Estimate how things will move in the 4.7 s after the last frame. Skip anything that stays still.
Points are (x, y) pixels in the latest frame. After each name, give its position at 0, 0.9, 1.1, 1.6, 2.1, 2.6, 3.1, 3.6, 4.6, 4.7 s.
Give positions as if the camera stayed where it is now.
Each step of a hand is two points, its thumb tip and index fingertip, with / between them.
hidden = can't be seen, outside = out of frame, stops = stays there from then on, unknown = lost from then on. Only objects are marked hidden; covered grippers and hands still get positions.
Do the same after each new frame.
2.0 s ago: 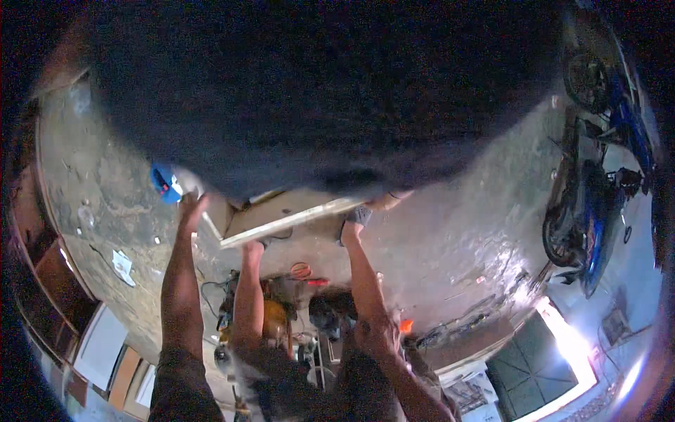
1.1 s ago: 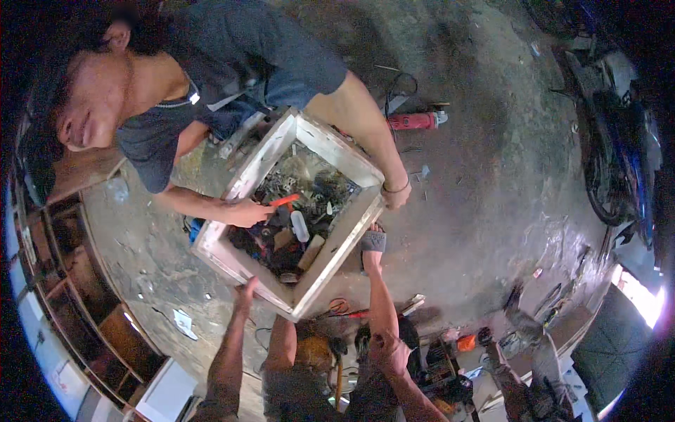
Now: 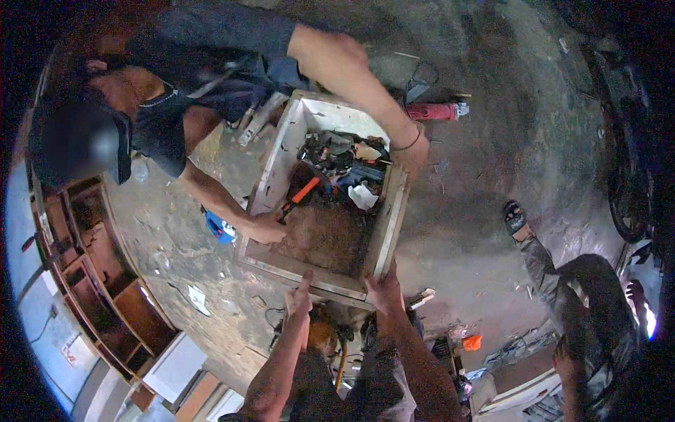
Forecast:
white wooden tool box: (327, 198) (288, 204) (311, 202) (309, 204) (305, 199) (315, 197) stops
left hand: (306, 276)/(307, 291) (279, 273)/(273, 272) (241, 257)/(234, 256) (257, 217)/(251, 204) (254, 207)/(242, 193) (329, 163)/(315, 162) (321, 190)/(313, 181) (330, 205)/(322, 187) (350, 169)/(345, 153) (348, 171)/(343, 154)
right hand: (367, 272)/(387, 249) (337, 233)/(340, 220) (345, 241)/(353, 226) (361, 218)/(382, 219) (365, 219)/(383, 219) (364, 224)/(382, 225) (365, 224)/(386, 226) (366, 223)/(385, 226) (361, 225)/(380, 227) (359, 226)/(379, 226)

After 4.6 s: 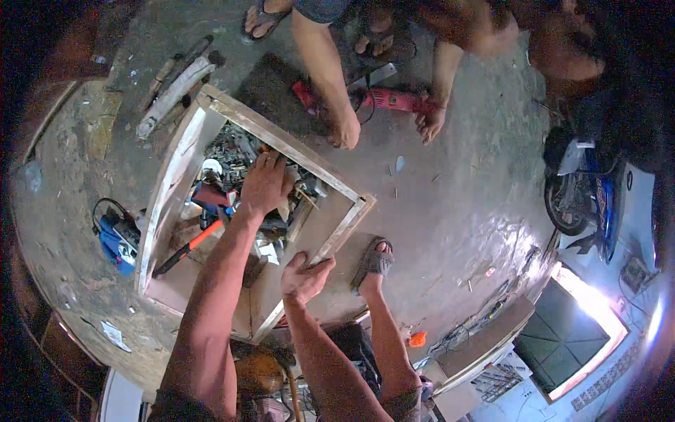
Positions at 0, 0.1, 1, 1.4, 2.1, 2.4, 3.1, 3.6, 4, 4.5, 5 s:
white wooden tool box: (245, 211) (244, 212) (238, 212) (236, 221) (281, 259) (295, 257) (304, 262) (288, 259) (273, 259) (292, 264) (294, 265)
hammer with orange and black handle: (196, 242) (196, 242) (196, 242) (196, 242) (196, 242) (259, 291) (305, 295) (325, 314) (331, 307) (318, 301) (305, 288)
left hand: (287, 176)/(281, 154) (284, 178)/(279, 155) (213, 247)/(215, 236) (171, 252)/(150, 214) (236, 320)/(200, 284) (248, 329)/(205, 297) (289, 348)/(260, 329) (264, 342)/(224, 320) (242, 336)/(201, 312) (258, 343)/(226, 305) (287, 339)/(248, 312)
right hand: (305, 251)/(328, 250) (303, 251)/(327, 249) (306, 251)/(328, 250) (314, 253)/(335, 255) (333, 265)/(351, 258) (228, 298)/(237, 293) (286, 303)/(286, 296) (298, 317)/(298, 308) (307, 320)/(308, 309) (299, 308)/(310, 297) (296, 285)/(297, 277)

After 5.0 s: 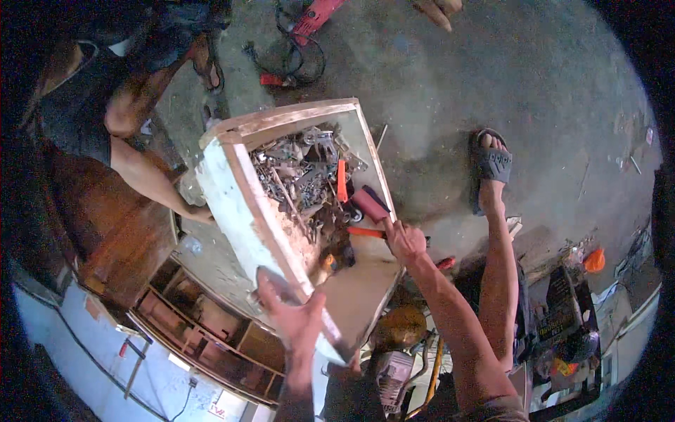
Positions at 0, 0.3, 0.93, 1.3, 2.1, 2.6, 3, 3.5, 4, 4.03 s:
white wooden tool box: (306, 222) (321, 204) (329, 200) (326, 199) (322, 198) (325, 196) (321, 202) (314, 203) (315, 195) (320, 195)
hammer with orange and black handle: (371, 233) (373, 228) (306, 215) (309, 193) (353, 213) (319, 192) (361, 177) (385, 185) (289, 172) (293, 173)
left hand: (316, 291)/(257, 272) (367, 273)/(299, 268) (283, 182)/(222, 165) (275, 185)/(224, 166) stops
right hand: (390, 230)/(390, 220) (390, 239)/(395, 234) (325, 224)/(330, 223) (323, 194)/(333, 201) (366, 222)/(376, 216) (331, 196)/(341, 200) (373, 182)/(391, 184) (391, 200)/(400, 204) (299, 178)/(313, 177) (302, 176)/(316, 175)

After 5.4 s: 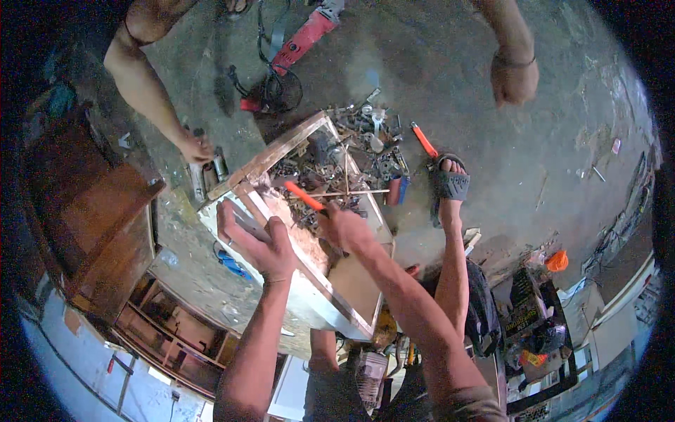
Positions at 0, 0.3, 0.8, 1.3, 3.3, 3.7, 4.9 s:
white wooden tool box: (305, 225) (293, 227) (304, 226) (316, 222) (299, 227) (294, 228) (288, 228)
hammer with orange and black handle: (310, 200) (318, 169) (443, 148) (391, 160) (383, 189) (355, 210) (367, 178)
right hand: (326, 212)/(338, 212) (345, 177)/(358, 178) (452, 166)/(455, 169) (405, 173)/(411, 171) (391, 201)/(399, 197) (376, 223)/(382, 218) (368, 201)/(376, 198)

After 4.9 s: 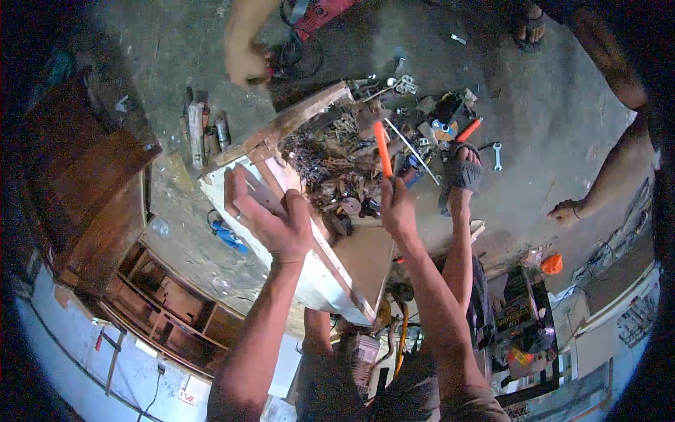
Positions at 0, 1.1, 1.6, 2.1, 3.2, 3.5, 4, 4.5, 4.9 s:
white wooden tool box: (306, 203) (323, 199) (321, 198) (333, 198) (328, 198) (339, 196) (332, 189) (324, 198) (326, 198)
hammer with orange and black handle: (385, 156) (382, 182) (372, 190) (440, 132) (464, 175) (443, 162) (435, 150) stops
small dark drill bit: hidden hidden hidden hidden hidden hidden hidden (420, 137) (410, 150)
right hand: (385, 181)/(391, 178) (372, 206)/(374, 205) (371, 208)/(377, 209) (412, 154)/(416, 160) (446, 193)/(449, 195) (431, 172)/(433, 177) (421, 109)/(428, 106) (429, 136)/(421, 136) (416, 146)/(401, 148)

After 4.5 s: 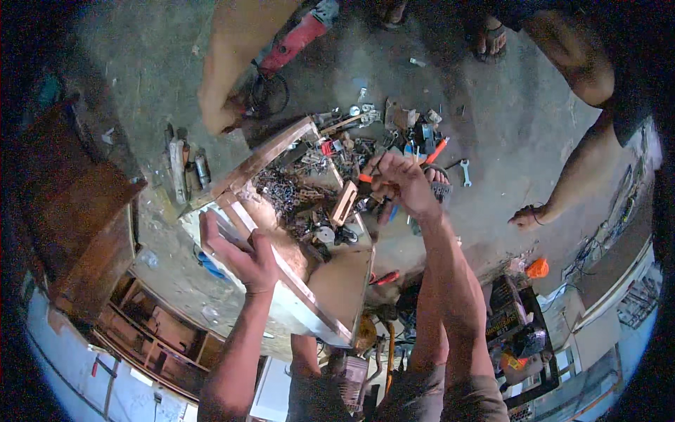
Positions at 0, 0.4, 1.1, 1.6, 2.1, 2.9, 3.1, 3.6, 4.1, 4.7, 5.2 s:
white wooden tool box: (287, 232) (289, 233) (294, 233) (288, 234) (267, 239) (285, 239) (289, 237) (292, 236) (277, 238) (277, 222) (268, 220)
hammer with orange and black handle: (368, 178) (368, 178) (368, 178) (368, 178) (358, 198) (314, 255) (326, 276) (305, 236) (326, 260) (332, 257) (332, 257)
small dark drill bit: (377, 166) (364, 181) (252, 218) (243, 223) (229, 228) (244, 220) (247, 217) (249, 216) (248, 218) (234, 230) (243, 228)
left hand: (254, 232)/(210, 210) (254, 230)/(211, 209) (263, 225)/(245, 215) (250, 226)/(252, 215) (244, 227)/(247, 219) (247, 227)/(247, 216) (249, 225)/(252, 214) (250, 225)/(251, 213) (250, 228)/(254, 216) stops
right hand: (385, 164)/(377, 165) (369, 177)/(355, 180) (257, 216)/(261, 219) (394, 192)/(398, 175) (389, 205)/(391, 188) (330, 268)/(323, 252) (338, 286)/(335, 274) (327, 259)/(320, 240) (351, 274)/(350, 266) (301, 218)/(303, 217) (304, 231)/(307, 219)

